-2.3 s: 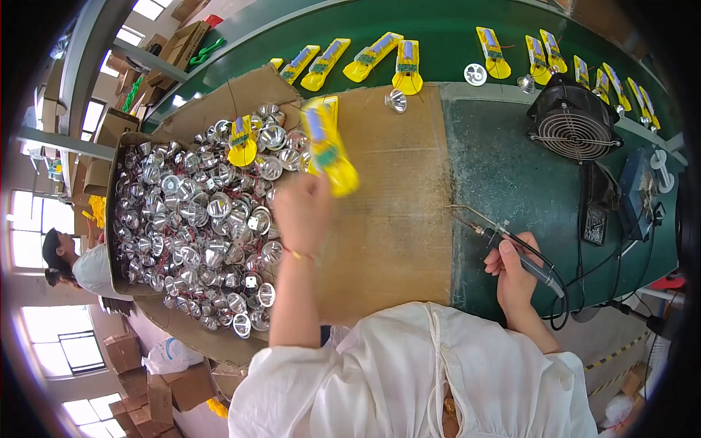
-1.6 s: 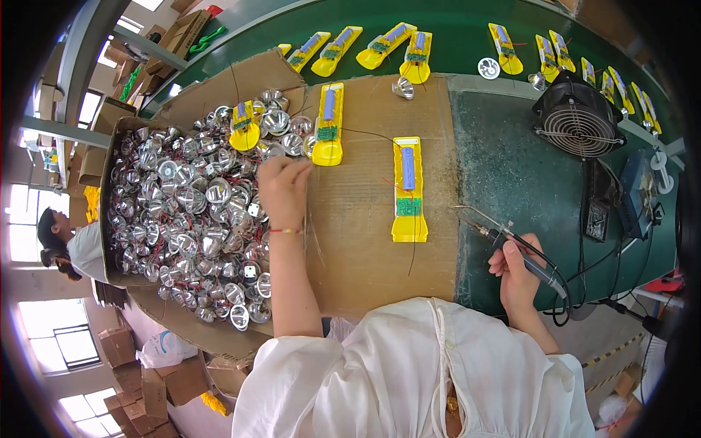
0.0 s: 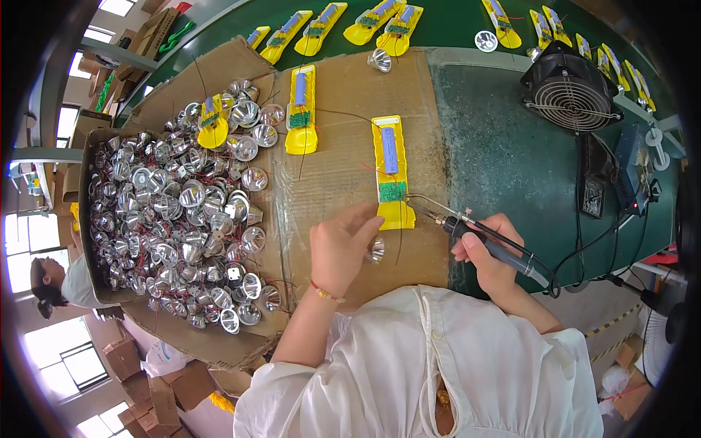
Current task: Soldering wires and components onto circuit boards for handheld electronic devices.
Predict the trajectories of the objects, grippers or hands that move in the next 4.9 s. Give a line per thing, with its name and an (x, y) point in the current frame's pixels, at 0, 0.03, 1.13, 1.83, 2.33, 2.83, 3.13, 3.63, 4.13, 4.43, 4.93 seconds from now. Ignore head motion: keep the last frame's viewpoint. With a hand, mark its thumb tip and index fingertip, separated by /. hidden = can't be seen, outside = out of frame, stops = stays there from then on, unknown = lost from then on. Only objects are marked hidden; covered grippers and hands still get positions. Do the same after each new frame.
soldering iron with solder feeder: (482, 241) (482, 241) (476, 237) (495, 236) (488, 234) (473, 231) (469, 229) (494, 227) (508, 230) stops
yellow housing with battery and circuit board: (391, 173) (391, 173) (391, 173) (391, 173) (391, 173) (391, 173) (391, 173) (393, 172) (481, 59) (496, 27) (496, 27)
yellow housing with battery and circuit board: (372, 21) (372, 21) (372, 21) (372, 21) (372, 21) (372, 21) (372, 21) (372, 21) (372, 21) (437, 3) (398, 30)
silver LED reflector with wires: (375, 250) (372, 252) hidden (371, 247) (371, 247) hidden hidden hidden (457, 110) (466, 40) (466, 40)
left hand: (375, 218)/(373, 213) (372, 220)/(369, 215) (385, 210)/(379, 211) (342, 223)/(333, 219) (369, 206)/(357, 215) (385, 205)/(378, 214) (386, 204)/(378, 215) (381, 202)/(377, 213) (450, 79)/(444, 83) outside (367, 58)/(359, 67)
right hand: (467, 232)/(473, 231) (468, 232)/(474, 231) (460, 228)/(466, 228) (483, 227)/(487, 226) (475, 226)/(479, 226) (457, 223)/(463, 221) (455, 221)/(460, 221) (483, 217)/(487, 218) (491, 218)/(497, 216) (485, 224)/(493, 222) (487, 223)/(494, 220)

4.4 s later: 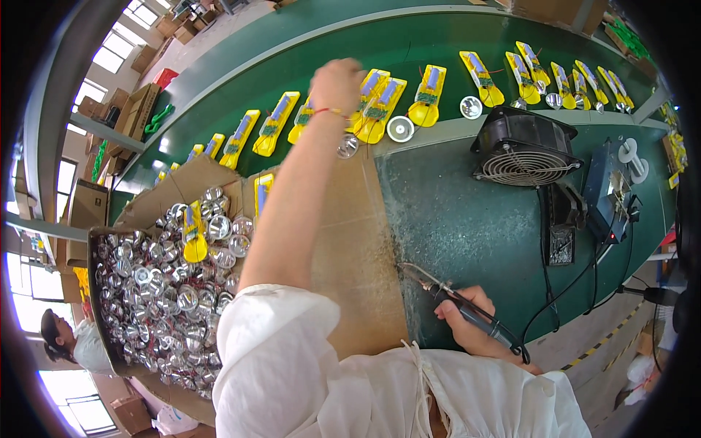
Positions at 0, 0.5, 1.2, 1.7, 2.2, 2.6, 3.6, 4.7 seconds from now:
soldering iron with solder feeder: (462, 306) (463, 303) (469, 292) (452, 324) (438, 326) (440, 327) (430, 320) (467, 299)
yellow housing with battery and circuit board: (368, 93) (332, 136) (354, 276) (354, 276) (354, 276) (354, 276) (354, 276) (371, 163)
left hand: (364, 76)/(356, 75) (314, 162)/(309, 171) (235, 289)/(225, 288) (338, 305)/(337, 304) (356, 302)/(352, 304) (356, 302)/(353, 304) (356, 300)/(352, 306) (348, 185)/(346, 190)
right hand: (443, 302)/(452, 298) (445, 301)/(453, 295) (460, 286)/(463, 283) (438, 321)/(446, 313) (417, 325)/(425, 316) (425, 322)/(433, 318) (415, 315)/(421, 311) (446, 294)/(453, 290)

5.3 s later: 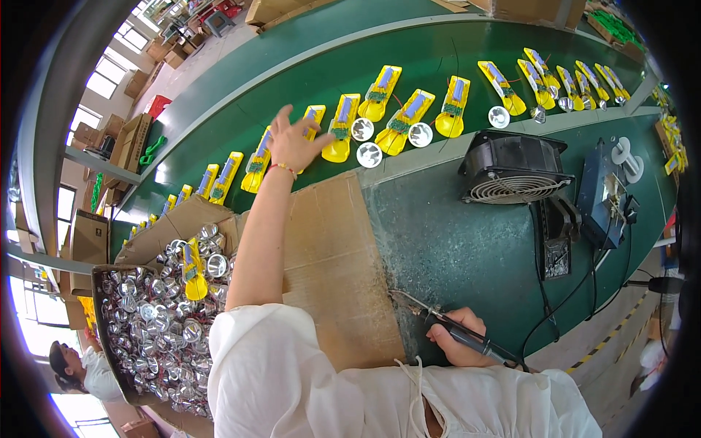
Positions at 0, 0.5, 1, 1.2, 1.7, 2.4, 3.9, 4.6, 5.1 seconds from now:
soldering iron with solder feeder: (453, 330) (460, 321) (458, 323) (457, 321) (463, 313) (464, 324) (432, 344) stops
yellow housing with battery and circuit board: (342, 127) (331, 181) (357, 136) (338, 160) (345, 304) stops
yellow housing with battery and circuit board: (310, 124) (310, 124) (323, 132) (306, 156) (295, 268) stops
silver LED reflector with wires: hidden hidden hidden hidden hidden (284, 347) (329, 341) hidden hidden
left hand: (329, 134)/(318, 128) (311, 197)/(311, 195) (339, 156)/(337, 156) (322, 182)/(320, 181) (330, 332)/(322, 332) (271, 333)/(268, 325) (341, 330)/(339, 328) (348, 332)/(346, 328) (348, 330)/(347, 327)
right hand: (433, 327)/(443, 321) (438, 314)/(444, 311) (437, 316)/(444, 314) (438, 316)/(445, 314) (450, 307)/(455, 305) (450, 318)/(455, 315) (415, 341)/(421, 335) stops

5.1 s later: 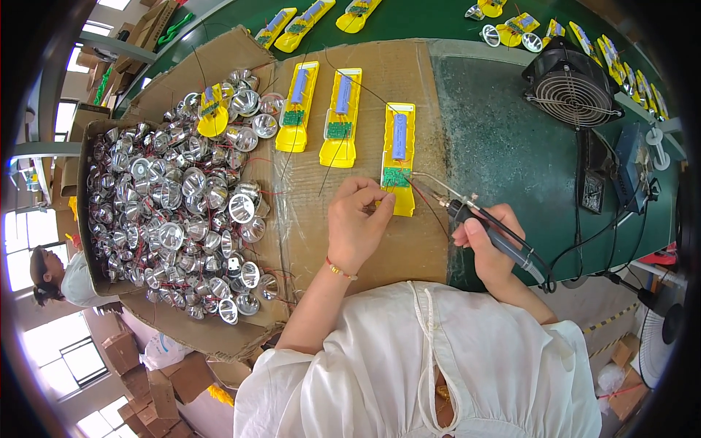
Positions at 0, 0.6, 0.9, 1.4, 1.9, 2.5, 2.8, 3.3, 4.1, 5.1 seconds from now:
soldering iron with solder feeder: (485, 227) (497, 218) (511, 213) (511, 207) (520, 204) (520, 212) (494, 243) (479, 248) (500, 248) (477, 241)
yellow housing with battery and circuit board: (399, 160) (395, 158) (422, 122) (495, 9) stops
yellow housing with battery and circuit board: (342, 117) (342, 117) (342, 117) (342, 116) (401, 181) stops
silver LED reflector with wires: hidden hidden (410, 189) (490, 32) stops
left hand: (389, 195)/(387, 193) (383, 198)/(381, 194) (401, 147)/(393, 155) (363, 110)/(345, 78) (303, 189)/(283, 172) (279, 181)/(277, 181) (382, 216)/(378, 217) (392, 216)/(389, 214) (323, 218)/(316, 211) (395, 213)/(390, 220)
right hand: (467, 219)/(472, 215) (485, 210)/(490, 209) (500, 201)/(505, 202) (500, 193)/(503, 194) (506, 185)/(506, 189) (508, 197)/(508, 198) (478, 232)/(484, 229) (461, 243)/(468, 238) (487, 240)/(492, 236) (461, 231)/(466, 231)

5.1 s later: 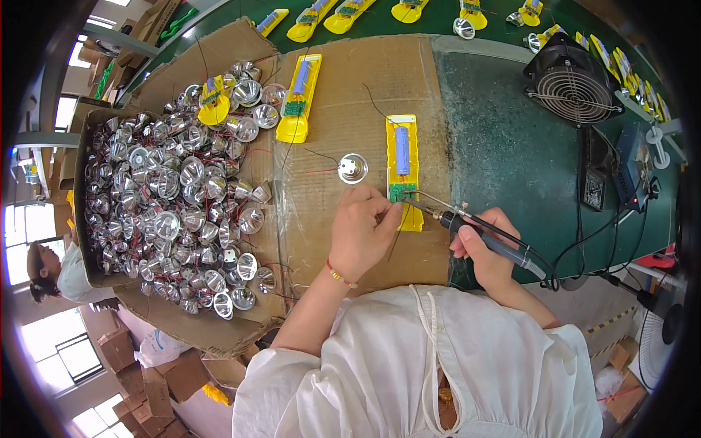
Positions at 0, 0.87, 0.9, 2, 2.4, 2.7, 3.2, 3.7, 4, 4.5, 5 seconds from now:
soldering iron with solder feeder: (480, 234) (512, 222) (513, 218) (502, 218) (511, 212) (513, 208) (501, 243) (489, 229) (500, 232) (500, 237) (494, 232)
yellow housing with battery and circuit board: (404, 172) (405, 164) (410, 152) outside stops
yellow housing with battery and circuit board: (411, 9) (411, 9) (411, 9) (434, 22) (414, 159) stops
silver LED reflector with wires: hidden (407, 245) (412, 227) (419, 63) (415, 10) stops
silver LED reflector with wires: (352, 168) (352, 168) (352, 168) (352, 168) (352, 168) (358, 169) hidden hidden hidden (471, 17) (471, 17)
left hand: (396, 206)/(390, 213) (389, 202)/(382, 208) (391, 189)/(385, 198) (410, 35)/(399, 35) (354, 187)/(336, 206) (339, 147)/(334, 155) (393, 202)/(391, 205) (399, 192)/(393, 199) (399, 191)/(393, 199) (388, 189)/(388, 181) (407, 194)/(402, 196)
right hand: (463, 224)/(469, 224) (499, 210)/(504, 212) (500, 208)/(505, 209) (485, 209)/(492, 207) (496, 199)/(500, 198) (502, 196)/(506, 197) (484, 234)/(492, 229) (468, 219)/(475, 217) (483, 220)/(488, 219) (485, 224)/(490, 223) (477, 223)/(484, 222)

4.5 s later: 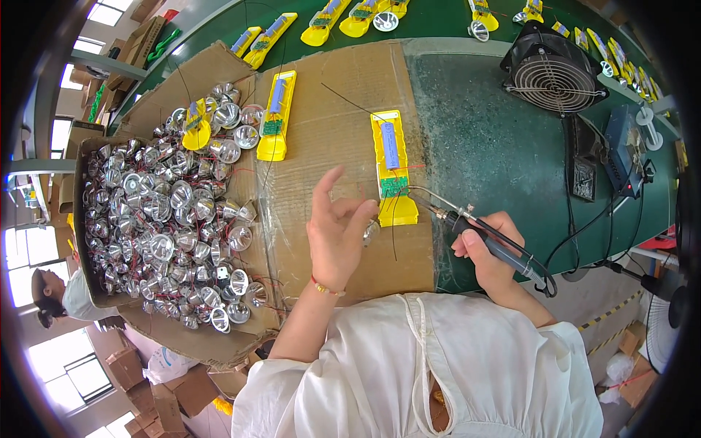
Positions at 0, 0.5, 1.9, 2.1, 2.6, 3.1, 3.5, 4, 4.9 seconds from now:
soldering iron with solder feeder: (484, 240) (477, 235) (499, 225) (491, 224) (503, 207) (513, 217) (477, 233) (450, 237) (466, 232)
yellow housing with battery and circuit board: (325, 20) (325, 20) (341, 14) (347, 7) (376, 166) stops
silver LED reflector with wires: hidden hidden hidden hidden hidden (296, 191) (302, 202) (309, 222) hidden
silver LED reflector with wires: hidden hidden hidden hidden hidden (260, 168) (270, 165) (281, 172) (322, 177)
left hand: (368, 200)/(367, 192) (388, 203)/(384, 205) outside (355, 23)/(348, 25) (327, 183)/(318, 194) (298, 205)/(295, 208) (294, 191)/(284, 213) (300, 194)/(297, 197) (373, 207)/(369, 206)
right hand: (467, 228)/(473, 226) (459, 227)/(467, 225) (479, 217)/(487, 213) (476, 218)/(485, 216) (493, 199)/(496, 199) (504, 205)/(505, 205) (464, 240)/(477, 223) (439, 250)/(443, 225) (447, 229)/(454, 225)

